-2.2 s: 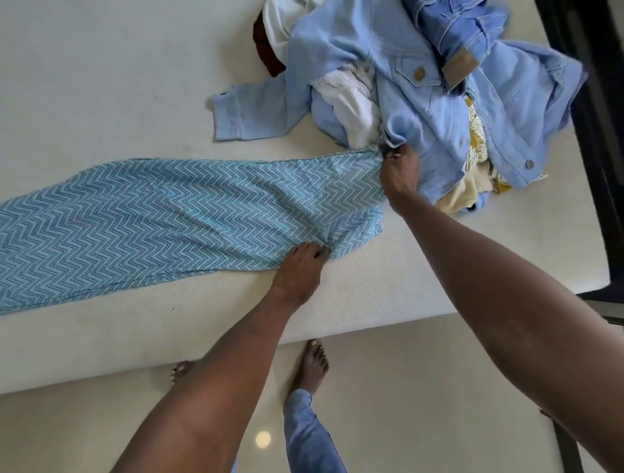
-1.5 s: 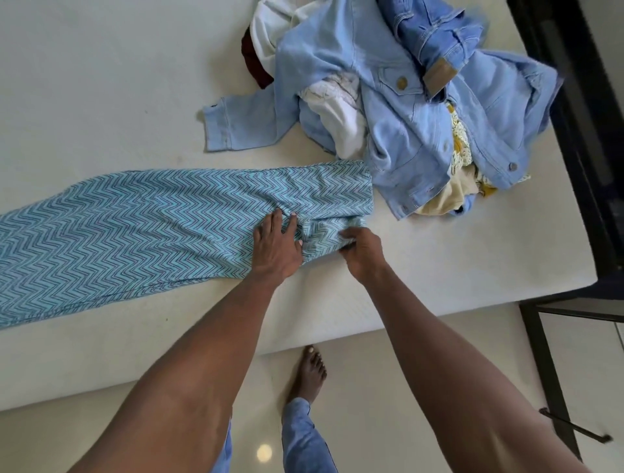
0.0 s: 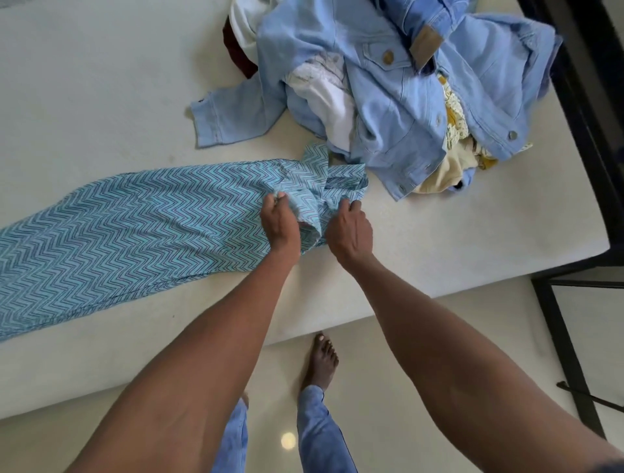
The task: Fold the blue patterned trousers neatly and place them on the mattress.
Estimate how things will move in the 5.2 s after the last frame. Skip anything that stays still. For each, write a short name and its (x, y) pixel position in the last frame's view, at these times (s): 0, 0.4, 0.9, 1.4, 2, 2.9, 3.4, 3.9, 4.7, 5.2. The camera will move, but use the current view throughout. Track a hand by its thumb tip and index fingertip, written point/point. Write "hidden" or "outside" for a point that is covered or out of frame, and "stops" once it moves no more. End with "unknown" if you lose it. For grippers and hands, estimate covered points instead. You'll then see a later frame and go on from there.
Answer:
blue zigzag patterned trousers: (151, 229) (150, 228) (155, 229) (161, 226) (167, 225) (161, 224) (158, 228) (158, 227) (164, 227) (163, 224)
left hand: (282, 196)/(289, 201) (373, 245)/(377, 245) (345, 189)/(334, 206) (354, 218)/(344, 219) (344, 180)/(337, 195) (303, 201)/(308, 204) (297, 208)/(305, 207) (301, 206)/(307, 203) (306, 199)/(310, 200) (310, 189)/(314, 198)
right hand: (339, 217)/(343, 210) (368, 257)/(365, 253) (352, 251)/(338, 241) (366, 207)/(367, 223) (331, 215)/(330, 216) (328, 220)/(323, 228) (341, 204)/(350, 191) (351, 176)/(359, 184) (351, 176)/(364, 194) (353, 177)/(364, 171)

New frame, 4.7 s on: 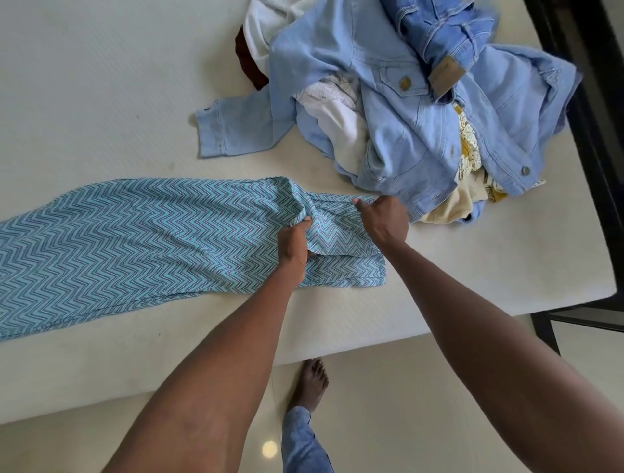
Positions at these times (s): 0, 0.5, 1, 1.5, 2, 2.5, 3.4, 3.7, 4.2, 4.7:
blue zigzag patterned trousers: (161, 241) (160, 238) (160, 238) (163, 235) (178, 234) (182, 233) (139, 246) (121, 251) (74, 264) (62, 262)
left hand: (312, 220)/(316, 222) (317, 211)/(320, 219) (315, 203)/(311, 211) (329, 191)/(322, 202) (349, 183)/(349, 192) (358, 231)/(350, 231) (329, 190)/(341, 210) (243, 201)/(251, 210) (212, 222)/(212, 222) (135, 233)/(138, 233)
right hand: (360, 200)/(373, 220) (362, 200)/(374, 195) (375, 183)/(372, 192) (377, 185)/(373, 177) (381, 243)/(387, 249) (392, 244)/(386, 244) (331, 221)/(329, 222) (363, 235)/(362, 233) (192, 265)/(178, 246) (188, 261)/(205, 264)

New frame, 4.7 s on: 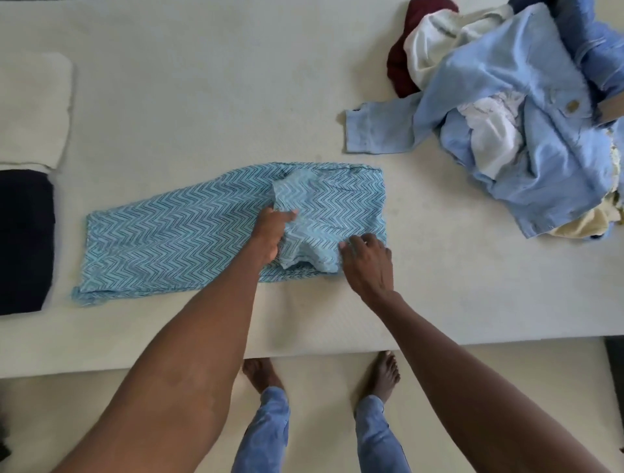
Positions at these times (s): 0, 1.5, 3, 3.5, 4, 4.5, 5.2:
blue zigzag patterned trousers: (239, 229) (234, 229) (214, 229) (211, 234) (211, 241) (211, 240) (173, 209)
left hand: (302, 212)/(297, 213) (268, 226)/(260, 213) (121, 229)/(129, 218) (80, 245)/(86, 230) (95, 249)/(86, 264) (101, 244)/(106, 249) (17, 198)/(31, 190)
right hand: (345, 243)/(350, 248) (374, 254)/(379, 258) (200, 234)/(204, 213) (129, 284)/(138, 251) (143, 303)/(147, 264) (193, 228)/(236, 227) (145, 196)/(144, 187)

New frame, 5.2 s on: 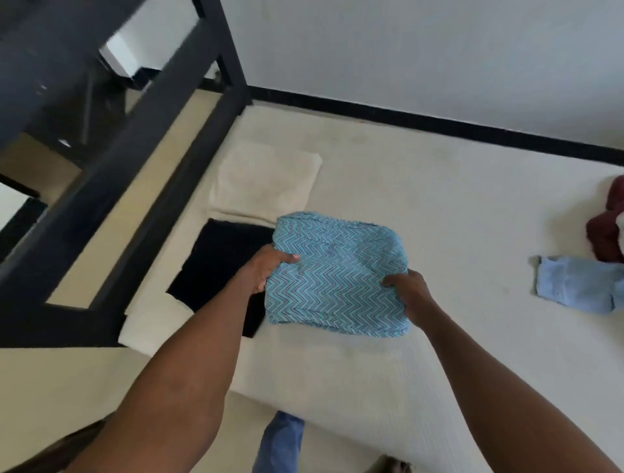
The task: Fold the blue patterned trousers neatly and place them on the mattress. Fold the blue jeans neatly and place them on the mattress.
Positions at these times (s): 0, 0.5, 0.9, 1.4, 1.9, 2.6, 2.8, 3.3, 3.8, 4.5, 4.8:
blue zigzag patterned trousers: (336, 275) (267, 186) (262, 183) (250, 171) (269, 171) stops
left hand: (299, 262)/(302, 256) (218, 153)/(221, 152) (213, 182)/(219, 168) (234, 195)/(233, 171) (397, 461)/(392, 420) outside outside outside outside unknown
right hand: (383, 287)/(379, 278) (288, 174)/(291, 167) (267, 194)/(280, 178) (293, 200)/(302, 183) outside/(521, 468) outside outside outside outside unknown

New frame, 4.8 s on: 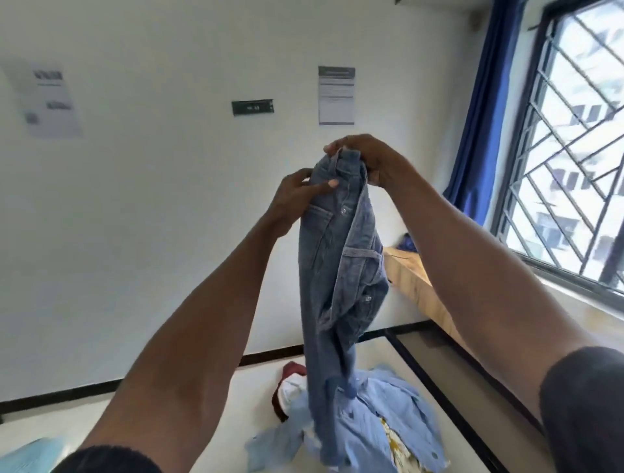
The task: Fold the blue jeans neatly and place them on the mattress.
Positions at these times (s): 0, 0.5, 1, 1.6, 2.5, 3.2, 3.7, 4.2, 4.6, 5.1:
blue jeans: (336, 283) (265, 394) (257, 465) outside outside (194, 450) (193, 455) outside outside outside
left hand: (336, 187)/(328, 182) (221, 276)/(235, 283) (120, 405)/(118, 404) (25, 442)/(36, 419) (75, 458)/(67, 429) (66, 371)/(62, 365) (85, 368)/(67, 375) (88, 468)/(60, 469) (49, 471)/outside (64, 454)/(50, 467)
right hand: (335, 148)/(329, 155) (328, 301)/(330, 304) (238, 342)/(244, 324) (213, 369)/(213, 378) (198, 423)/(222, 410) (198, 339)/(205, 325) (206, 338)/(213, 339) (188, 441)/(195, 427) (163, 442)/(141, 435) (111, 444)/(144, 433)

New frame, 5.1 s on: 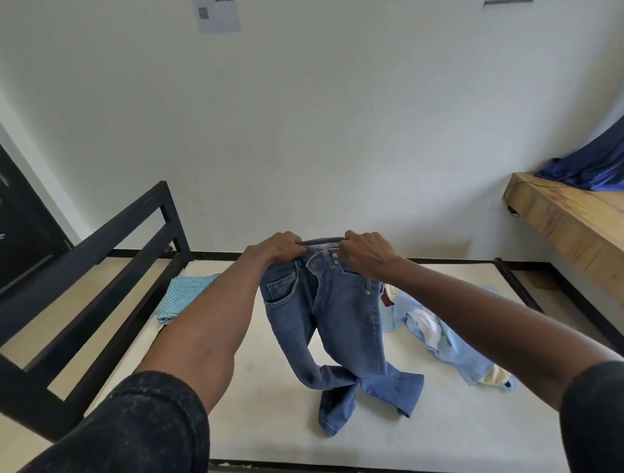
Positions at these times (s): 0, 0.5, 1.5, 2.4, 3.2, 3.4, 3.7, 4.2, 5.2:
blue jeans: (331, 322) (349, 289) (333, 229) (335, 246) (345, 263) (348, 253) (368, 279) (352, 320) (312, 353)
left hand: (302, 252)/(295, 257) (323, 202)/(318, 197) (320, 124)/(322, 101) (321, 134)/(310, 124) (317, 133)/(319, 128) (292, 131)/(288, 135) (280, 215)/(275, 224) (259, 298)/(258, 306) (261, 344)/(259, 334)
right hand: (336, 250)/(350, 252) (361, 193)/(364, 195) (377, 109)/(374, 104) (317, 128)/(322, 124) (384, 260)/(382, 252) (397, 246)/(393, 248) (415, 253)/(416, 263) (367, 282)/(372, 286) (288, 352)/(293, 342)

